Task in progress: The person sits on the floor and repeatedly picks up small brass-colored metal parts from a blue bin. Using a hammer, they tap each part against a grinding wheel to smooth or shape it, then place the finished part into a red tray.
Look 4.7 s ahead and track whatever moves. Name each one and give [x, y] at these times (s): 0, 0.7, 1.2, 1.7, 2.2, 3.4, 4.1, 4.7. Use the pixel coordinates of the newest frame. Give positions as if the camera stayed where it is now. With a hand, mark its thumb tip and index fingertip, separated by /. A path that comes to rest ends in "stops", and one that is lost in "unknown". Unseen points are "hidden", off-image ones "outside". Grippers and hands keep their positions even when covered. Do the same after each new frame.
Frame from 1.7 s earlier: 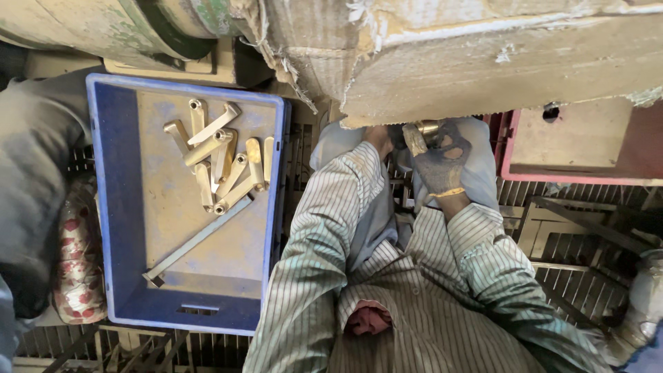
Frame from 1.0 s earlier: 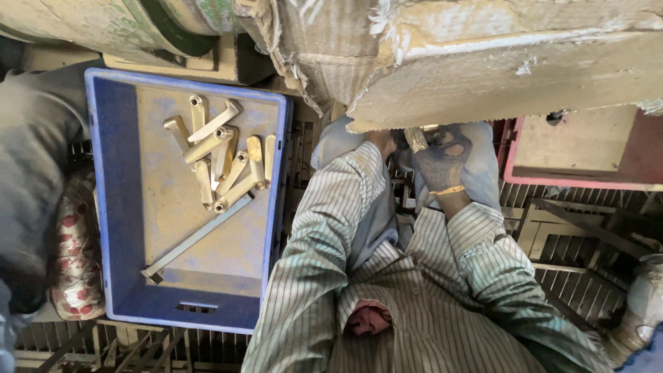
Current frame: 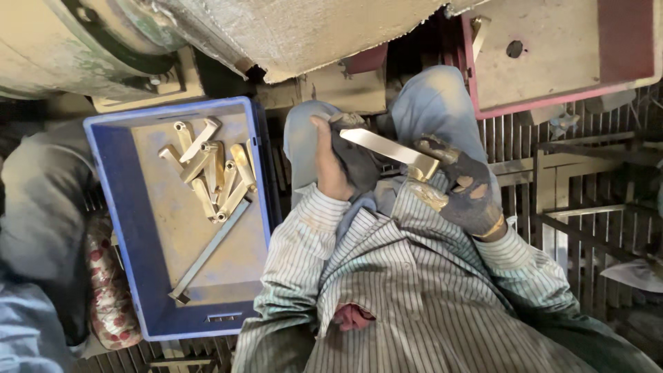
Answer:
brass lever handle: [390, 150] [395, 165] [403, 165] [379, 93] [376, 94] [385, 132] [390, 179] [395, 183]
left hand: [314, 121]/[354, 118] [308, 141]/[352, 132] [327, 125]/[363, 124] [341, 67]/[366, 67] [345, 73]/[362, 68] [327, 108]/[358, 108] [304, 161]/[343, 148] [308, 167]/[349, 155]
right hand: [414, 188]/[426, 145] [417, 197]/[432, 156] [420, 203]/[434, 170] [370, 113]/[386, 108] [355, 89]/[371, 82] [394, 168]/[406, 147] [419, 210]/[431, 173] [422, 213]/[438, 171]

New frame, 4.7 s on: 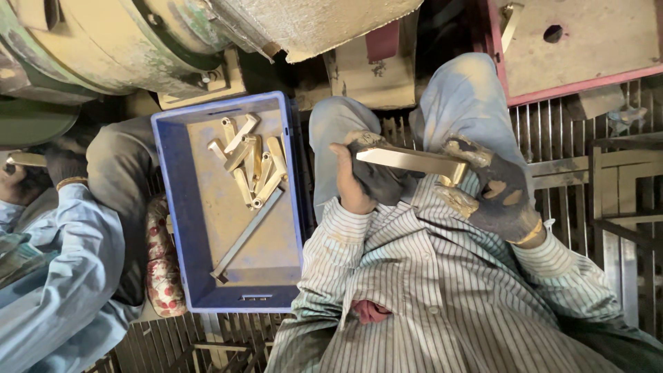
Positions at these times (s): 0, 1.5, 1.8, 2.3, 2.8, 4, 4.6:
brass lever handle: [412, 161] [397, 150] [373, 137] [277, 157] [246, 169] [228, 179] [228, 179]
brass lever handle: [510, 26] [510, 26] [510, 26] [510, 26] [510, 26] [510, 26] [581, 5]
left hand: [329, 145]/[369, 136] [385, 161]/[390, 135] [357, 144]/[359, 125] [263, 159]/[260, 157] [232, 176]/[247, 163] [305, 126]/[324, 119] [301, 122]/[322, 120]
right hand: [439, 190]/[455, 146] [436, 158]/[417, 168] [414, 156]/[395, 168] [415, 150]/[402, 158] [416, 150]/[402, 156] [520, 23]/[541, 19] [580, 10]/[579, 6]

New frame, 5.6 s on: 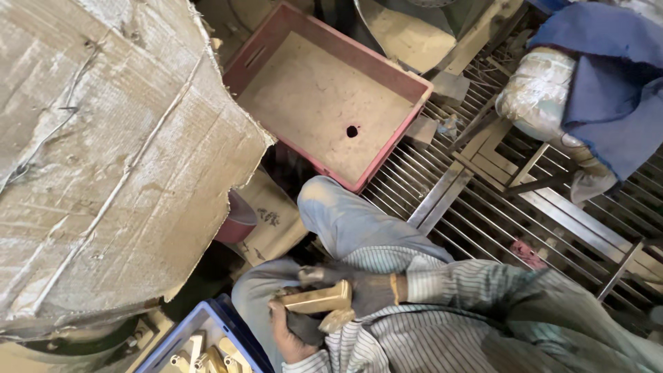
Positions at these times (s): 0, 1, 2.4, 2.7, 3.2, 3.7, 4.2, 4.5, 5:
brass lever handle: [316, 300] [310, 293] [282, 224] [278, 223] [281, 221] [278, 222] [283, 218] stops
left hand: [275, 300]/[289, 289] [260, 309]/[283, 290] [253, 229]/[270, 214] [252, 228]/[267, 210] [257, 228]/[267, 217] [256, 228]/[265, 218] [263, 231]/[273, 228] [264, 232]/[281, 227] [261, 233]/[279, 227]
right hand: [331, 337]/[299, 292] [346, 300]/[330, 273] [288, 232]/[291, 217] [284, 231]/[288, 214] [279, 231]/[285, 216] [277, 232]/[279, 217] [277, 230]/[282, 221] [278, 230]/[279, 220] [287, 208]/[283, 210]

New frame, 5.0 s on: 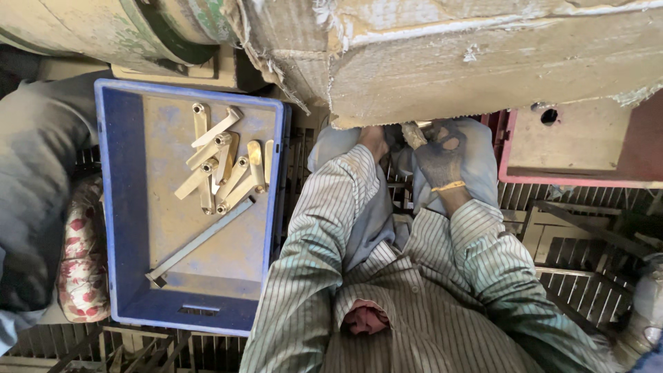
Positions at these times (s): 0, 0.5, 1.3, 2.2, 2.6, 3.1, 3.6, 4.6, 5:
brass lever handle: [420, 124] [412, 132] [430, 234] [430, 183] [418, 132] [421, 132] [417, 131] [453, 228] [446, 245]
left hand: [374, 98]/[387, 109] [378, 98]/[397, 105] [363, 194]/[397, 194] [383, 126]/[409, 144] [383, 95]/[403, 99] [389, 99]/[404, 99] [384, 104]/[393, 102] [381, 156]/[402, 159] [420, 190]/[417, 201]
right hand: [438, 122]/[429, 116] [416, 153]/[429, 147] [450, 260]/[469, 233] [433, 221]/[455, 199] [415, 150]/[434, 149] [410, 134]/[426, 130] [408, 135]/[417, 132] [492, 238]/[468, 229] [484, 263]/[441, 254]

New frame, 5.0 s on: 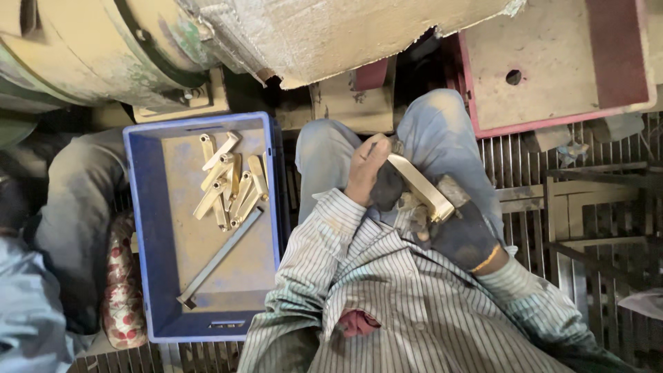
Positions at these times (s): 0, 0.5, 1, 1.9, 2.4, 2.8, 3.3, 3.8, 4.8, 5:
brass lever handle: [420, 185] [411, 150] [388, 111] [385, 108] [385, 108] [385, 108] [381, 103] [399, 152] [408, 163] [403, 144]
left hand: [385, 143]/[388, 157] [359, 115]/[391, 124] [356, 89]/[373, 92] [363, 86]/[380, 85] [356, 98]/[369, 97] [360, 97]/[370, 97] [346, 88]/[364, 83] [331, 121]/[368, 124] [340, 123]/[377, 129] [350, 109]/[381, 119]
right hand: [453, 188]/[414, 192] [422, 178]/[417, 164] [375, 123]/[391, 119] [365, 109]/[385, 105] [362, 103]/[373, 94] [362, 104]/[371, 98] [359, 101]/[370, 100] [412, 184]/[420, 149] [416, 200]/[432, 164] [401, 175]/[405, 161]

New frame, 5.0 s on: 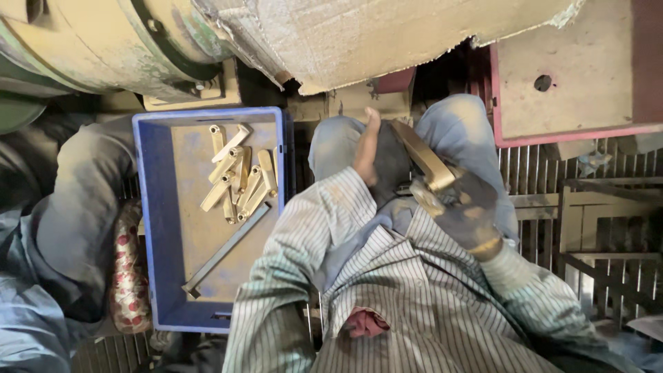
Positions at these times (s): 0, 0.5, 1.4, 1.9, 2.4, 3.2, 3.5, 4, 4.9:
brass lever handle: [423, 154] [408, 114] [405, 115] [403, 113] [402, 113] [412, 159] [419, 185] [424, 196] [423, 174]
left hand: [368, 112]/[400, 124] [376, 92]/[393, 95] [377, 98]/[389, 98] [374, 98]/[384, 91] [369, 94]/[383, 90] [342, 130]/[380, 127] [335, 155]/[383, 158] [337, 171]/[383, 168] [364, 130]/[397, 138]
right hand: [420, 190]/[425, 176] [389, 125]/[406, 113] [382, 113]/[397, 107] [380, 107]/[389, 99] [383, 111]/[391, 110] [425, 183]/[440, 160] [458, 210]/[449, 172] [449, 221]/[460, 183] [428, 212]/[431, 190]

